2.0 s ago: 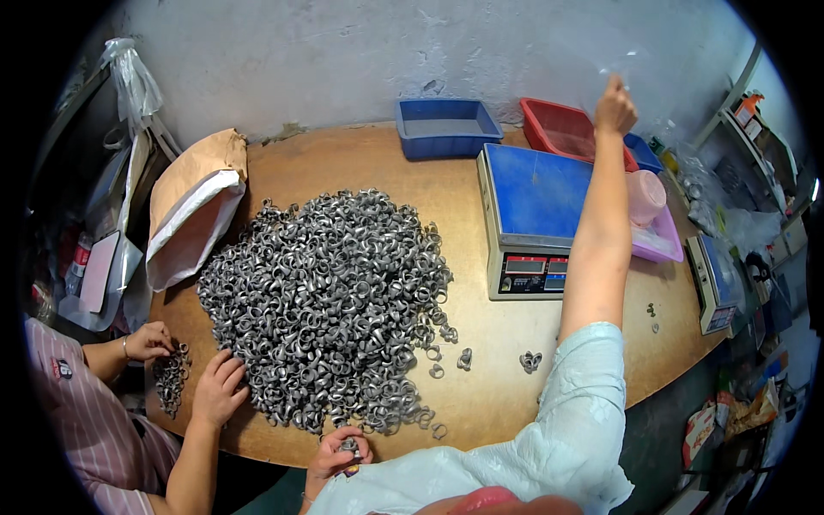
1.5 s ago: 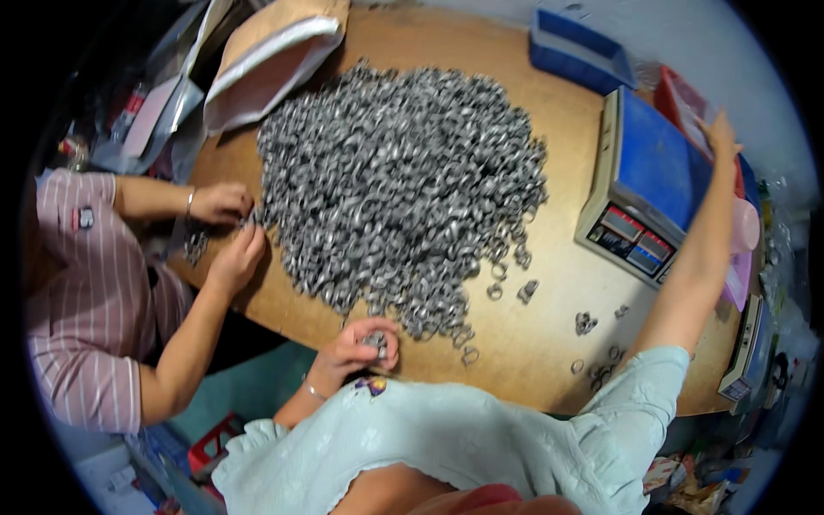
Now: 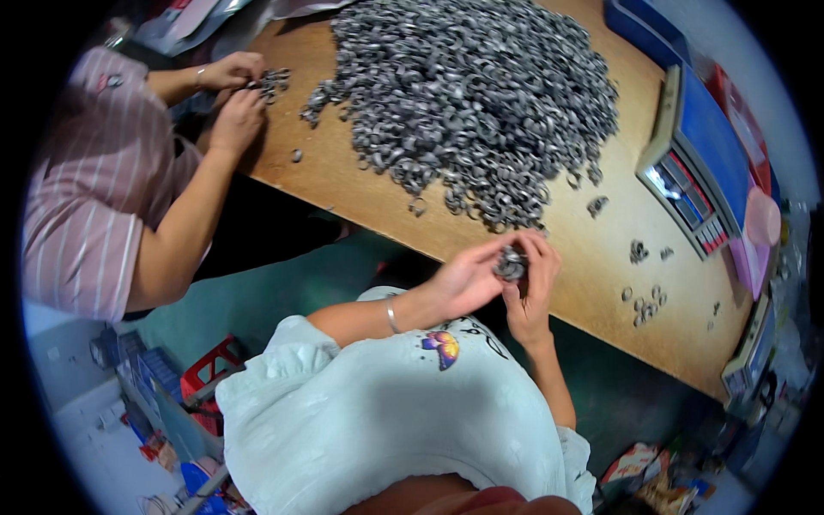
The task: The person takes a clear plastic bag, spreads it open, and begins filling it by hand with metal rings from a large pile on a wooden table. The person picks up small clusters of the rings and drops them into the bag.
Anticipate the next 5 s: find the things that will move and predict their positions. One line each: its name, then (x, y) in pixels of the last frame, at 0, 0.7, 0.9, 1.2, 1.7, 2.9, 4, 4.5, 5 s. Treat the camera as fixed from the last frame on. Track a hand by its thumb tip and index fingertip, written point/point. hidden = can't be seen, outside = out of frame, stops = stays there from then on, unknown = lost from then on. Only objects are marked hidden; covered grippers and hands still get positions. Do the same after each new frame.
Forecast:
tangled cluster of metal rings: (510, 264) (526, 260) (476, 259) (468, 265) hidden (622, 262) (607, 266) (611, 275) (609, 274)
left hand: (505, 236)/(535, 235) (504, 229)/(531, 235) (476, 226)/(491, 232) (490, 238)/(490, 252) (594, 267)/(598, 259) (613, 263)/(628, 251) (602, 257)/(604, 255) (602, 274)/(608, 259) (605, 263)/(617, 251)
right hand: (500, 277)/(524, 240) (506, 242)/(514, 234) (482, 257)/(493, 240) (561, 266)/(570, 256) (612, 295)/(625, 288) (631, 267)/(621, 253) (618, 268)/(618, 262) (627, 271)/(620, 266) (626, 275)/(617, 269)

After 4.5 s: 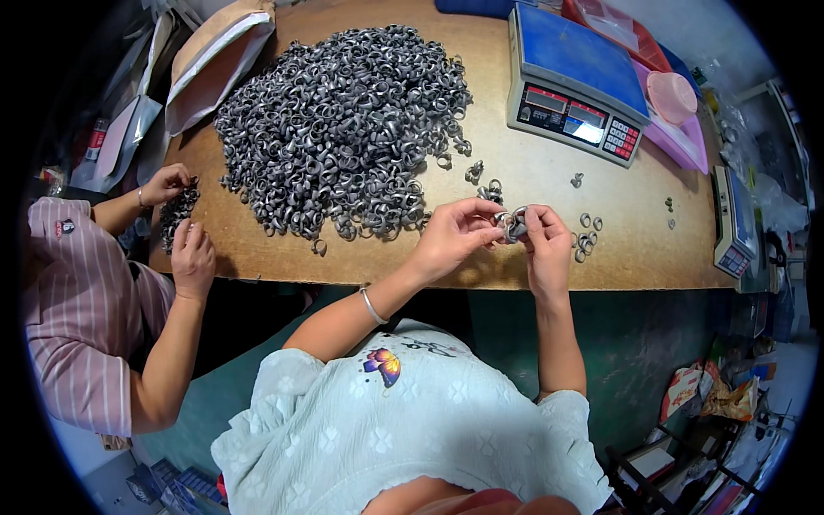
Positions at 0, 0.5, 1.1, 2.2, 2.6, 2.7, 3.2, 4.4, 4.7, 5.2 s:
tangled cluster of metal rings: (512, 225) (506, 224) (507, 234) (491, 257) (492, 255) (489, 253) (491, 254) (488, 265) (492, 268) (483, 264)
left hand: (499, 228)/(504, 212) (492, 216)/(505, 200) (495, 242)/(503, 219) (478, 259)/(481, 250) (480, 258)/(481, 252) (480, 257)/(482, 250) (486, 266)/(492, 244) (468, 270)/(482, 254) (468, 273)/(479, 259) (468, 264)/(476, 249)
right hand: (526, 213)/(519, 213) (524, 217)/(515, 217) (506, 240)/(506, 216) (501, 270)/(506, 247) (503, 267)/(509, 247) (498, 268)/(503, 247) (501, 266)/(507, 253) (485, 275)/(495, 252) (486, 276)/(501, 255) (494, 271)/(493, 254)

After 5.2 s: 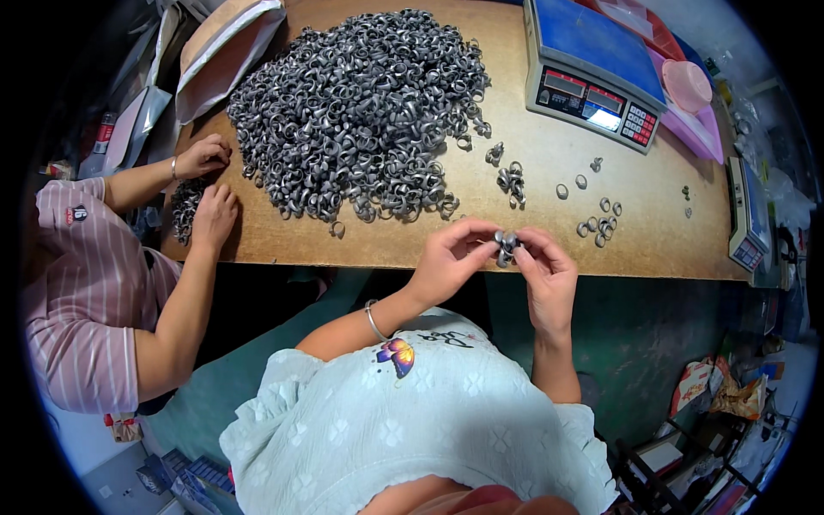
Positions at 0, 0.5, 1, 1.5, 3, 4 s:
left hand: (491, 246)/(499, 231) (490, 236)/(503, 220) (486, 241)/(489, 221) (490, 252)/(491, 239) (492, 252)/(500, 237) (471, 235)/(477, 234)

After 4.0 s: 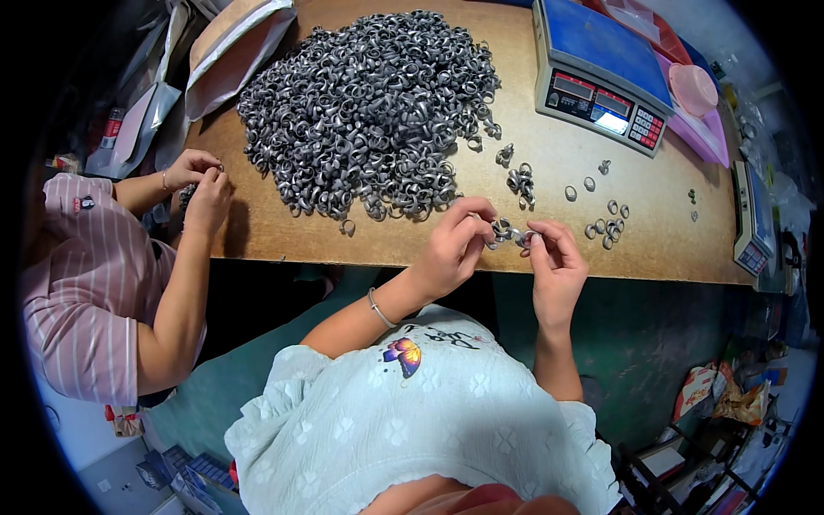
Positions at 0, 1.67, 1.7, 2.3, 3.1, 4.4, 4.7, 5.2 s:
tangled cluster of metal rings: (507, 234) (489, 227) (490, 226) (496, 229) (492, 222) (513, 230) stops
handful of loose metal rings: (608, 225) (618, 212) (619, 217) (631, 207) (647, 218) stops
small linked metal rings: (605, 167) (605, 167) (605, 167) (605, 167) (545, 177) stops
left hand: (482, 234)/(488, 234) (492, 225)/(499, 217) (493, 225)/(500, 217) (495, 220)/(506, 215) (491, 215)/(504, 208) (505, 237)/(507, 229) (510, 238)/(516, 234) (508, 230)/(515, 227)
right hand: (530, 239)/(528, 226) (582, 200)/(587, 188) (572, 198)/(578, 186) (619, 198)/(623, 195) (551, 189)/(554, 180) (528, 232)/(529, 234) (533, 225)/(534, 228) (544, 208)/(548, 205)

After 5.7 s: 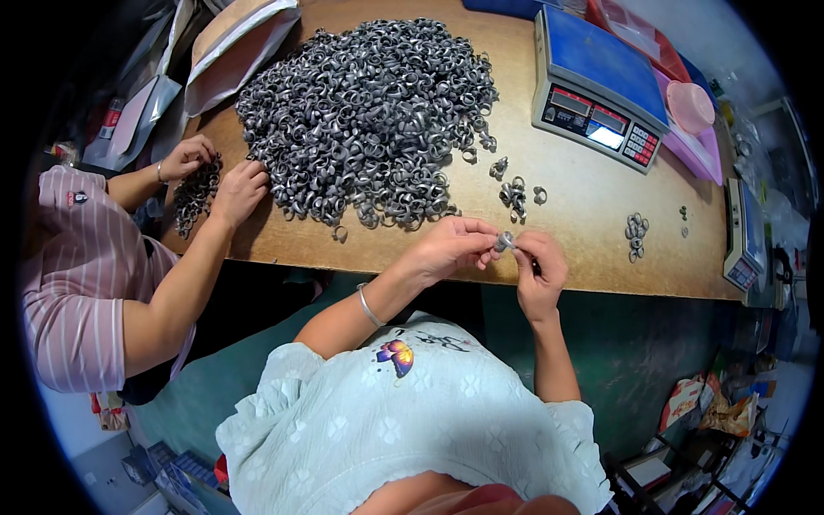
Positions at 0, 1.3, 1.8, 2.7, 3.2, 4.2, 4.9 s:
tangled cluster of metal rings: (503, 242) (507, 250) (473, 223) hidden hidden hidden hidden
tangled cluster of metal rings: (514, 197) (514, 197) (514, 197) (516, 204) (542, 206) (538, 218) (539, 211)
left hand: (492, 235)/(500, 236) (502, 257)/(506, 244) (491, 228)/(494, 217) (494, 199)/(506, 190) (521, 209)/(531, 186) (530, 223)/(533, 213) (532, 226)/(526, 218)
right hand: (514, 246)/(517, 243) (514, 252)/(516, 253) (545, 220)/(543, 227) (530, 209)/(535, 204) (551, 205)/(548, 202) (546, 212)/(543, 221) (551, 211)/(547, 208)

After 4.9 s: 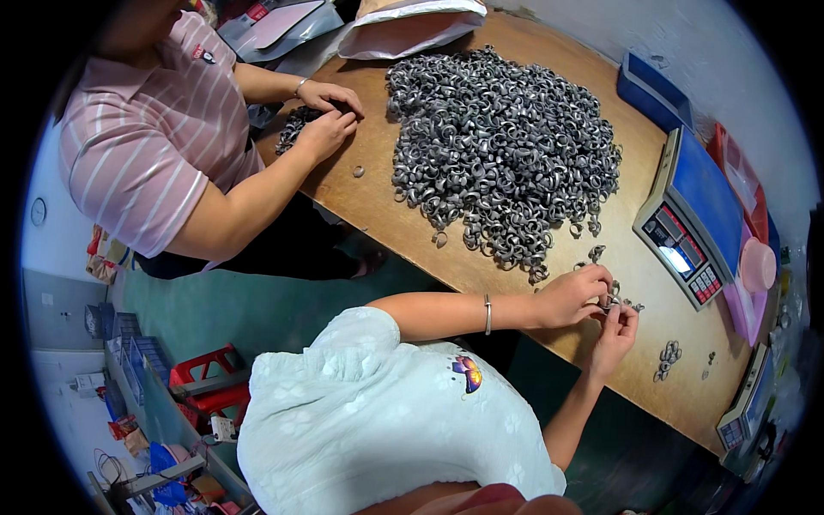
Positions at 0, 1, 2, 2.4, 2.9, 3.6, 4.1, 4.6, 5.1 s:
tangled cluster of metal rings: (610, 303) (591, 299) (586, 296) (592, 304) (593, 300) (578, 289) (595, 289) (601, 290) hidden
small clump of metal rings: (596, 254) (596, 254) (596, 254) (596, 254) (596, 254) (596, 254) (607, 265) (631, 296) hidden
left hand: (599, 312)/(599, 303) (588, 288)/(594, 287) (580, 294)/(590, 289) (586, 297)/(595, 286) (578, 297)/(588, 290) (570, 288)/(585, 269) (583, 292)/(601, 281) (550, 288)/(567, 273) (528, 279)/(541, 272)
right hand: (617, 307)/(614, 303) (597, 308)/(599, 300) (596, 308)/(597, 303) (597, 301)/(597, 291) (588, 305)/(597, 294) (602, 298)/(618, 283) (607, 279)/(612, 269) (631, 302)/(640, 292) (609, 279)/(615, 278)

